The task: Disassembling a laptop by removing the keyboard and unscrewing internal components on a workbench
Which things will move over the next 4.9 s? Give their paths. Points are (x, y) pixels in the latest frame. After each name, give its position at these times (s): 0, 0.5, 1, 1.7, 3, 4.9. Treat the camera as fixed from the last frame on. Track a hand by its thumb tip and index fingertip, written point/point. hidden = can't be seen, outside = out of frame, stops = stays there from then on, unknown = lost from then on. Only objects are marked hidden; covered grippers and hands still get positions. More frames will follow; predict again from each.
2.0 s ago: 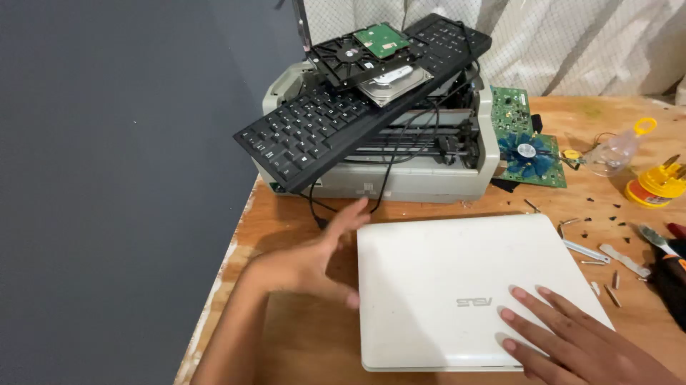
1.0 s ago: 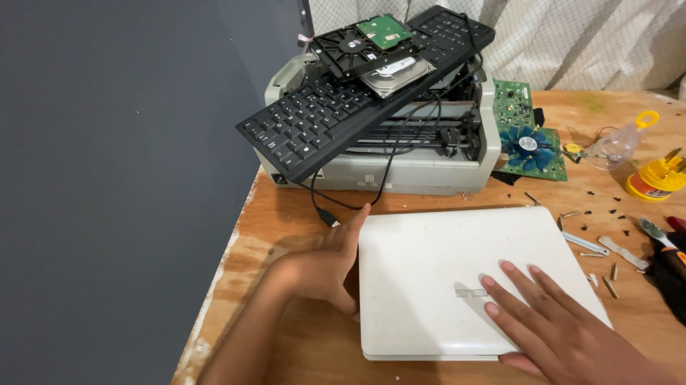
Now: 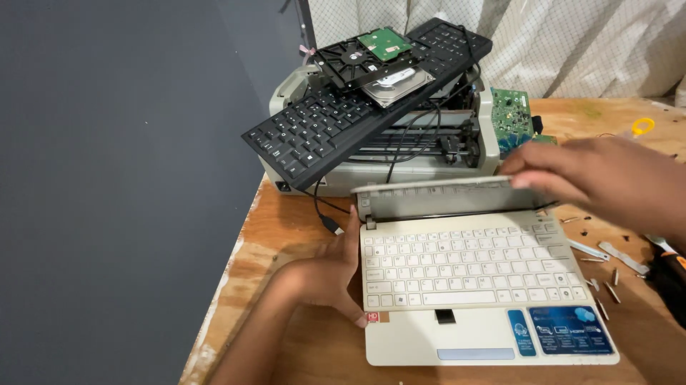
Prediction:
white ASUS laptop: (472, 269) (474, 247) (468, 238) (470, 236) (475, 230) (452, 254)
left hand: (375, 328)/(350, 206) (370, 329)/(357, 210) (366, 330)/(381, 228) (368, 327)/(384, 230) (371, 329)/(383, 228) (369, 329)/(370, 216)
right hand: (519, 185)/(505, 174) (497, 128)/(515, 148) (478, 105)/(502, 122) (551, 124)/(581, 82) (563, 271)/(570, 222) unknown

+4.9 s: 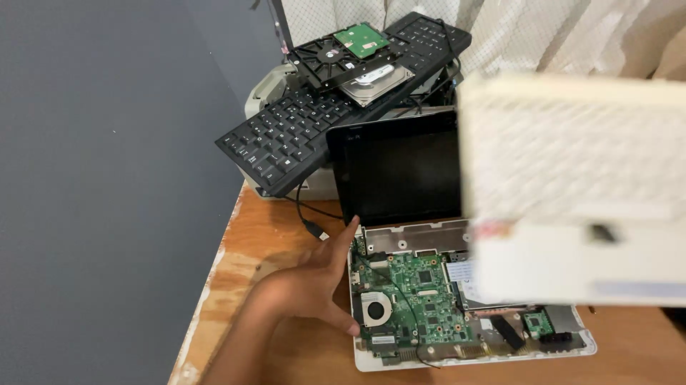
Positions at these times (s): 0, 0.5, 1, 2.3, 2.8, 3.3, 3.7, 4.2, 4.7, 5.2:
white ASUS laptop: (437, 257) (445, 230) stops
white laptop keyboard with palm rest: hidden hidden outside (658, 136) stops
orange and black screwdriver: (675, 274) (675, 274) (675, 274) (675, 274) (639, 257) (594, 234) (584, 241) (608, 286) (608, 291) (589, 256)
left hand: (357, 337)/(354, 220) (355, 337)/(355, 223) (354, 336)/(358, 225) (351, 333)/(358, 226) (356, 328)/(368, 226) (355, 332)/(366, 229) (423, 318)/(429, 270) (484, 288)/(477, 258) (484, 282)/(478, 257) (479, 292)/(467, 268)

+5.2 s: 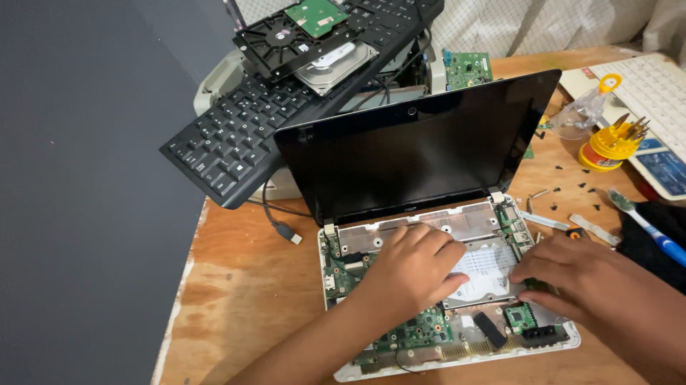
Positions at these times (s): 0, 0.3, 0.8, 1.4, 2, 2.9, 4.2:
orange and black screwdriver: (577, 235) (584, 247) (594, 264) (571, 229) (566, 149) (538, 165) (552, 157)
left hand: (463, 282)/(450, 258) (471, 285)/(467, 248) (477, 297)/(488, 244) (478, 306)/(488, 258) (474, 297)/(491, 255) stops
right hand: (520, 299)/(513, 287) (541, 268)/(537, 254) (566, 254)/(586, 221) (564, 240)/(584, 197) (550, 161)/(599, 127) (535, 173)/(568, 144) (549, 168)/(592, 134)

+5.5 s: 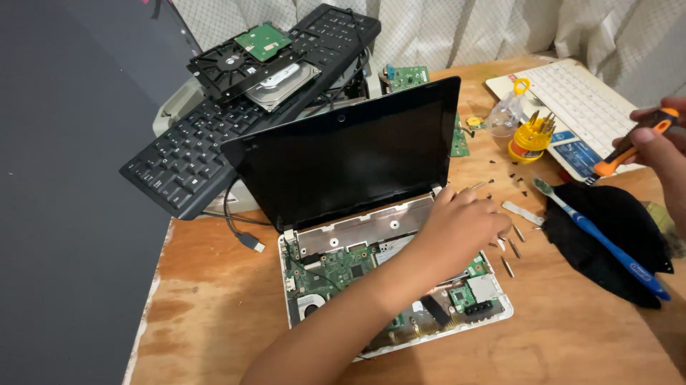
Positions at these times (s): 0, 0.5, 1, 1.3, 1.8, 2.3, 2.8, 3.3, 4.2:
orange and black screwdriver: (632, 144) (625, 153) (618, 189) (614, 207) (610, 231) (610, 186) (571, 205) (554, 219) (540, 222)
metal screwdriver bit: hidden hidden hidden hidden hidden (568, 230) (489, 223) (479, 238) (467, 228)
left hand: (488, 233)/(493, 238) (511, 255)/(508, 260) (501, 219)/(519, 227) (510, 222)/(530, 219) (538, 226)/(539, 225) (545, 225)/(544, 223) (475, 237)/(471, 242) (469, 244)/(461, 240) (438, 219)/(444, 231)
right hand: (646, 132)/(660, 102) (633, 143)/(649, 114) (588, 191)/(568, 187) (562, 240)/(578, 241) (590, 245)/(605, 245) (588, 205)/(591, 201) (586, 209)/(611, 182) (565, 220)/(588, 198) (546, 229)/(579, 209)

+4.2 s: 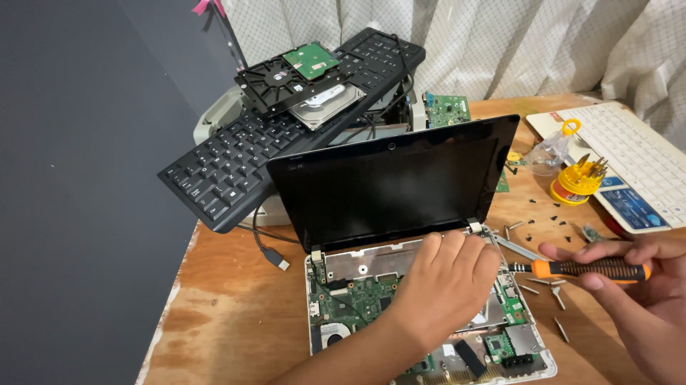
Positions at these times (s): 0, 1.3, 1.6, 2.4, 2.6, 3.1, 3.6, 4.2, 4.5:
orange and black screwdriver: (584, 269) (570, 258) (570, 258) (590, 209) (586, 171) (539, 197) (534, 199) (519, 202) (514, 197)
metal screwdriver bit: (504, 267) (510, 262) (512, 259) (519, 228) (529, 209) (494, 230) stops
left hand: (474, 255)/(480, 268) (485, 249)/(502, 234) (489, 253)/(501, 234) (459, 267)/(467, 253) stops
right hand: (590, 278)/(631, 261) (591, 256)/(588, 236) (588, 253)/(586, 240) (585, 199)/(596, 178) (580, 161)/(601, 141) (532, 191)/(568, 178) (523, 200)/(561, 181) (519, 198)/(516, 174) (524, 202)/(532, 167)

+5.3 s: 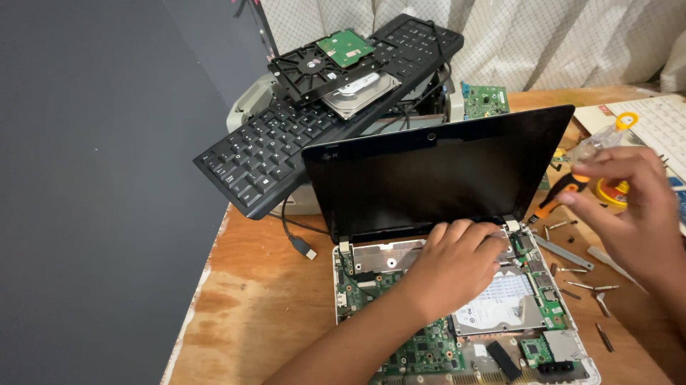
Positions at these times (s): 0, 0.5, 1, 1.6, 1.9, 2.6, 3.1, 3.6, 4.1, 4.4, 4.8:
orange and black screwdriver: (560, 192) (545, 195) (548, 195) (543, 197) (551, 192) (548, 194) (547, 197) (553, 197) (581, 202) (578, 203) (594, 197)
metal screwdriver bit: (525, 228) (521, 228) (521, 228) (520, 227) (523, 225) (523, 226) (523, 228) (522, 226) (528, 223) (525, 223) (537, 215)
left hand: (491, 263)/(500, 246) (491, 265)/(499, 246) (491, 265)/(500, 247) (490, 263)/(497, 247) (489, 264)/(497, 247) (491, 263)/(499, 246) (491, 263)/(500, 246) (491, 263)/(499, 246) (493, 260)/(499, 245) (496, 247)/(497, 234) (494, 230)/(513, 231)
right hand: (563, 195)/(579, 168) (565, 182)/(555, 169) (565, 190)/(558, 177) (555, 190)/(557, 173) (567, 183)/(566, 166) (559, 194)/(561, 167) (549, 197)/(556, 174) (552, 206)/(548, 178) (597, 205)/(576, 185) (595, 213)/(578, 191) (611, 208)/(592, 184)

